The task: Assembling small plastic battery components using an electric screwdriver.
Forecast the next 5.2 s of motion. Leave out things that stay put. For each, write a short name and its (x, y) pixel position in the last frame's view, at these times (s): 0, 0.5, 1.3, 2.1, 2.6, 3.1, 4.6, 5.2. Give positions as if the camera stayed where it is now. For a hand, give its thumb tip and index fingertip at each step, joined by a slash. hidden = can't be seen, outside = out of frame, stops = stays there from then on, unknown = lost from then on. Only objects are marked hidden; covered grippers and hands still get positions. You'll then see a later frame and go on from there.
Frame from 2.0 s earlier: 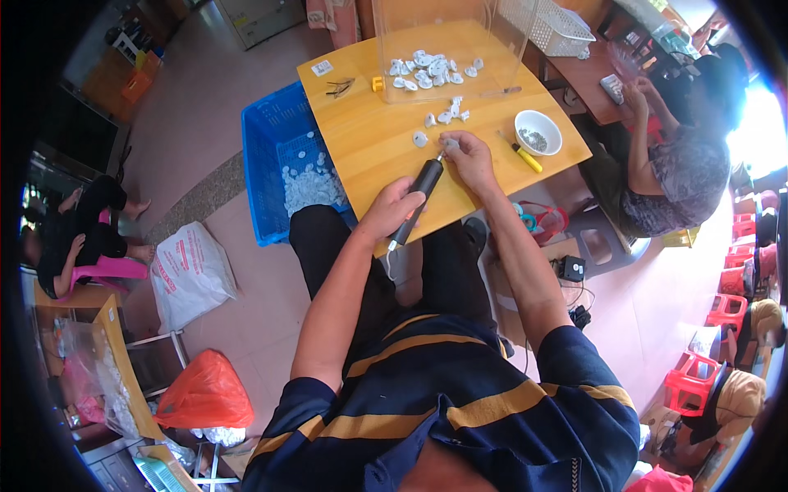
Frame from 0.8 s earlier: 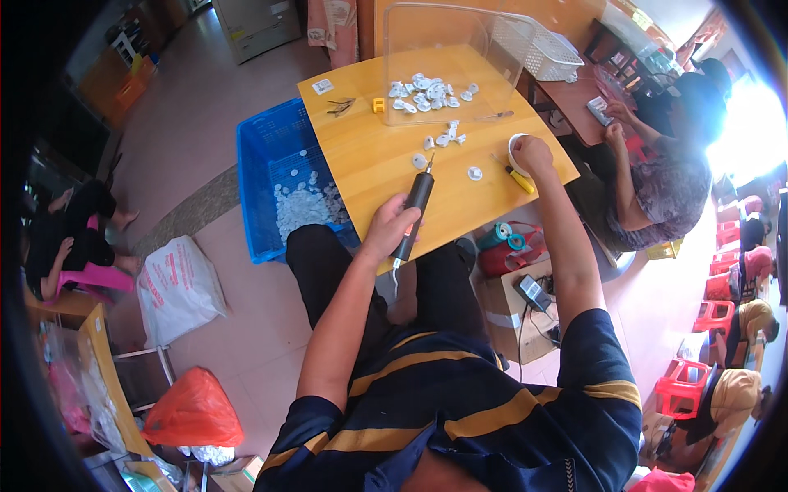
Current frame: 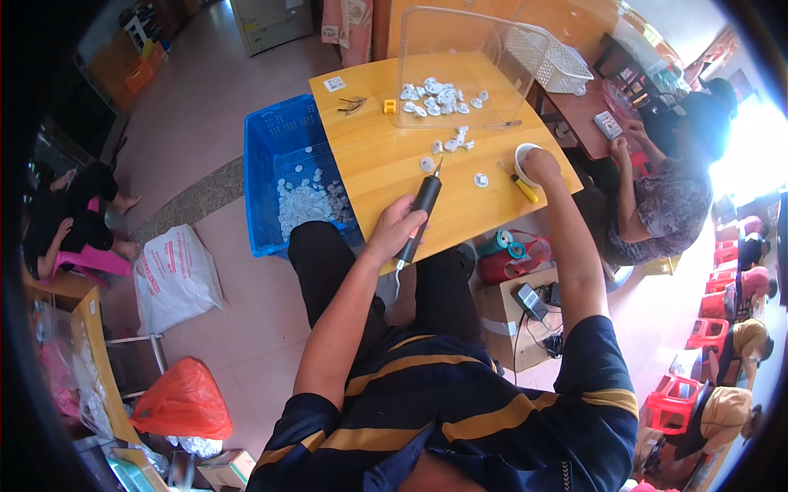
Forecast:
black electric screwdriver: (420, 215) (419, 214) (416, 216) (418, 218) (405, 208) (415, 214) stops
round white plastic part: (427, 164) (427, 164) (427, 164) (427, 164) (425, 165) (446, 169) (455, 170) (454, 170)
left hand: (424, 214)/(426, 209) (422, 213)/(424, 210) (420, 216)/(424, 207) (421, 217)/(426, 208) (406, 208)/(412, 201) (418, 213)/(420, 203) (426, 220)/(425, 214) (425, 220)/(424, 214)
right hand: (523, 158)/(530, 159) (535, 149)/(539, 152) (461, 148)/(458, 147) (450, 154)/(450, 150) (427, 162)/(432, 154) (440, 170)/(442, 165) (448, 171)/(449, 160) (448, 172)/(448, 162)

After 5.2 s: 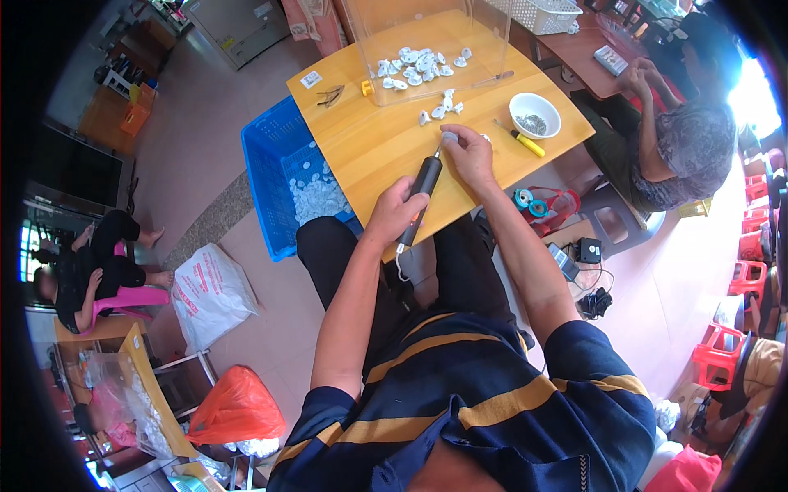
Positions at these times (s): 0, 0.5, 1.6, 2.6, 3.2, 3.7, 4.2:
black electric screwdriver: (419, 197) (420, 199) (418, 199) (421, 199) (401, 205) (392, 200) (397, 199)
round white plastic part: (483, 140) (483, 140) (483, 140) hidden hidden (386, 147) (381, 148)
round white plastic part: (449, 138) (450, 139) (449, 143) (451, 141) hidden hidden (395, 154)
left hand: (426, 196)/(425, 190) (425, 196)/(426, 191) (424, 197)/(426, 190) (428, 196)/(430, 189) (404, 207)/(406, 192) (393, 201)/(391, 186) (403, 203)/(397, 187)
right hand: (445, 141)/(443, 130) (445, 141)/(442, 134) (445, 143)/(441, 133) (446, 140)/(443, 133) (464, 152)/(457, 139) (389, 134)/(386, 119) (439, 120)/(440, 114)

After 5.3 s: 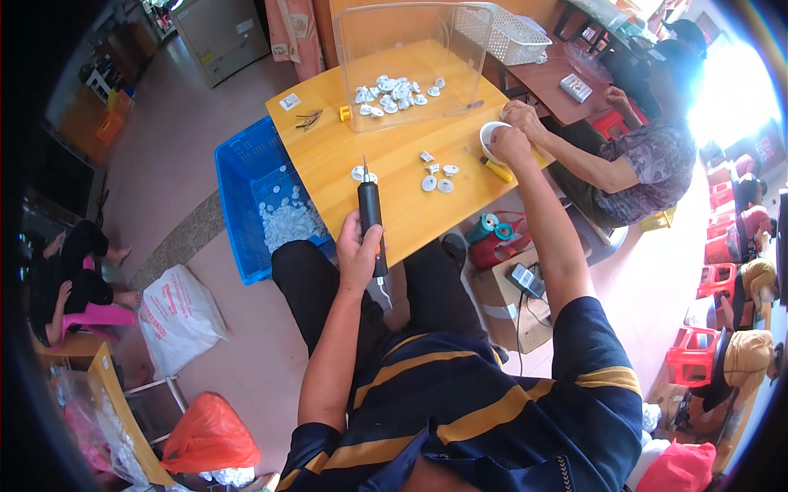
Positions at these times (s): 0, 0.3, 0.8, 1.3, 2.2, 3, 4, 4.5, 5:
black electric screwdriver: (372, 224) (370, 224) (375, 223) (388, 234) (387, 232) (387, 232) (388, 233) (394, 243) (401, 243)
left hand: (376, 227)/(372, 212) (376, 226)/(372, 212) (381, 225)/(375, 210) (392, 239)/(394, 223) (393, 235)/(393, 221) (393, 234)/(392, 222) (395, 236)/(393, 223) (401, 247)/(396, 230) (408, 249)/(401, 237)
right hand: (492, 141)/(495, 141) (498, 145)/(504, 144) (488, 125)/(493, 128) (421, 146)/(421, 149) (410, 157)/(411, 156) (434, 147)/(432, 142) (443, 179)/(444, 170) (439, 185)/(438, 179) (438, 188)/(435, 178)

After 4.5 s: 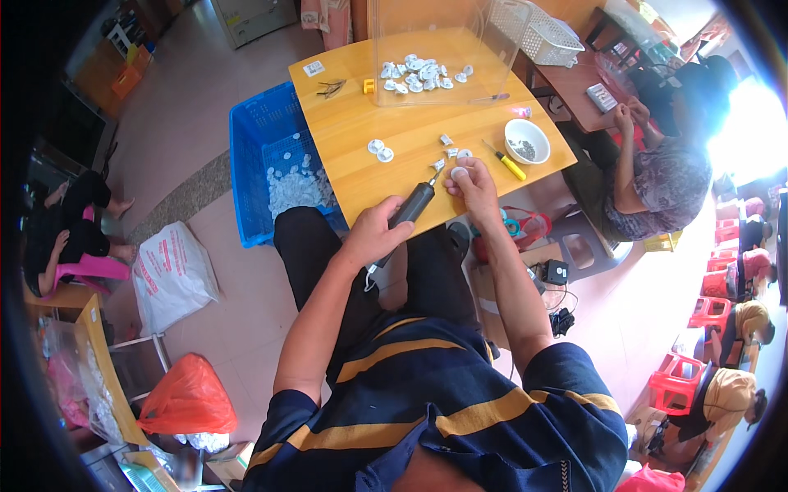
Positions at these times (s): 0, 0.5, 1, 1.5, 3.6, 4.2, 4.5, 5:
black electric screwdriver: (403, 221) (410, 222) (410, 222) (410, 223) (408, 222) (362, 245) (352, 245) (386, 231)
round white plastic part: (459, 173) (458, 174) (457, 173) (456, 174) (452, 174) (417, 166) (398, 163) (397, 163)
left hand: (409, 226)/(406, 209) (416, 229)/(410, 217) (416, 228)/(410, 215) (416, 228)/(410, 215) (412, 228)/(413, 219) (368, 246)/(373, 245) (353, 244)/(360, 237) (391, 231)/(396, 225)
right hand: (455, 170)/(455, 164) (453, 173)/(452, 163) (451, 173)/(451, 164) (451, 173)/(450, 165) (446, 178)/(445, 168) (418, 186)/(412, 176) (406, 172)/(404, 157) (517, 132)/(522, 130)

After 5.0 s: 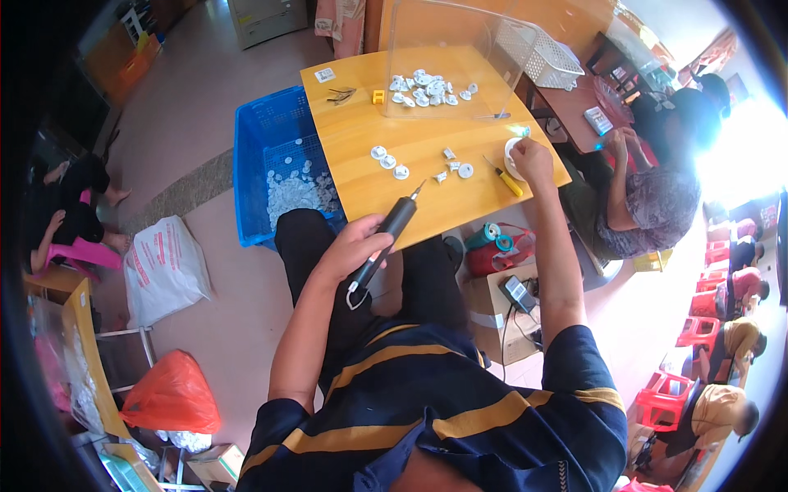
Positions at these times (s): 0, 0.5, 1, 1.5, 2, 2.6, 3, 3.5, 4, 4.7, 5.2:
black electric screwdriver: (385, 237) (403, 221) (404, 222) (404, 224) (405, 225) (399, 217) (400, 217) (403, 221) stops
left hand: (391, 238)/(395, 233) (411, 222)/(411, 221) (409, 224)/(410, 221) (409, 229)/(412, 218) (409, 229)/(413, 222) (404, 217)/(408, 208) (405, 218)/(409, 211) (408, 225)/(412, 214) (410, 226)/(411, 222) stops
right hand: (513, 150)/(518, 147) (510, 153)/(513, 155) (503, 139)/(498, 142) (449, 163)/(446, 169) (449, 168)/(445, 171) (437, 171)/(444, 170) (447, 176)/(445, 165) (446, 173)/(444, 165) (442, 174)/(445, 164) stops

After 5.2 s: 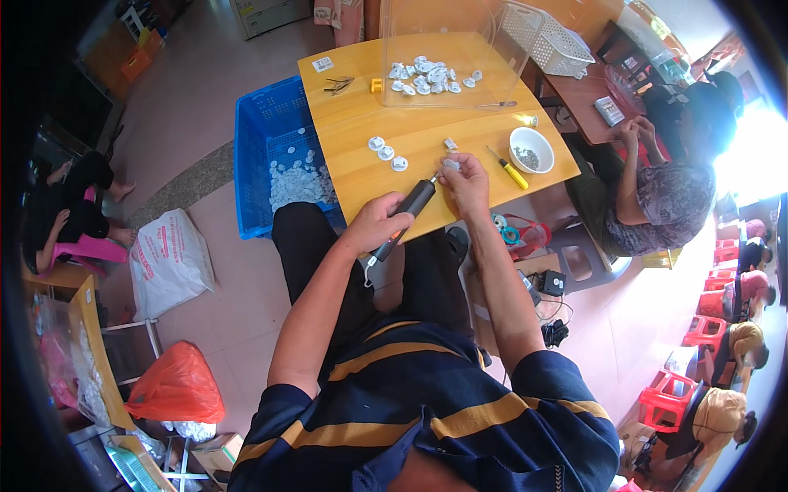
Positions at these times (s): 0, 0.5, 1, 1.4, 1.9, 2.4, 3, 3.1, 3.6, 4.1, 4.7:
black electric screwdriver: (405, 216) (404, 218) (403, 218) (403, 217) (404, 217) (405, 217) (385, 203) (380, 200) (396, 207) stops
round white plastic part: (451, 165) (451, 168) (450, 168) (449, 168) (450, 169) (451, 169) (435, 159) (420, 160) (410, 161) stops
right hand: (443, 167)/(447, 158) (443, 168)/(445, 164) (442, 168)/(443, 164) (441, 169)/(442, 164) (441, 169)/(443, 164) (444, 169)/(445, 163) (434, 161)/(433, 153) (423, 165)/(421, 154) (489, 148)/(491, 135) (519, 146)/(523, 147) (519, 144)/(525, 144)

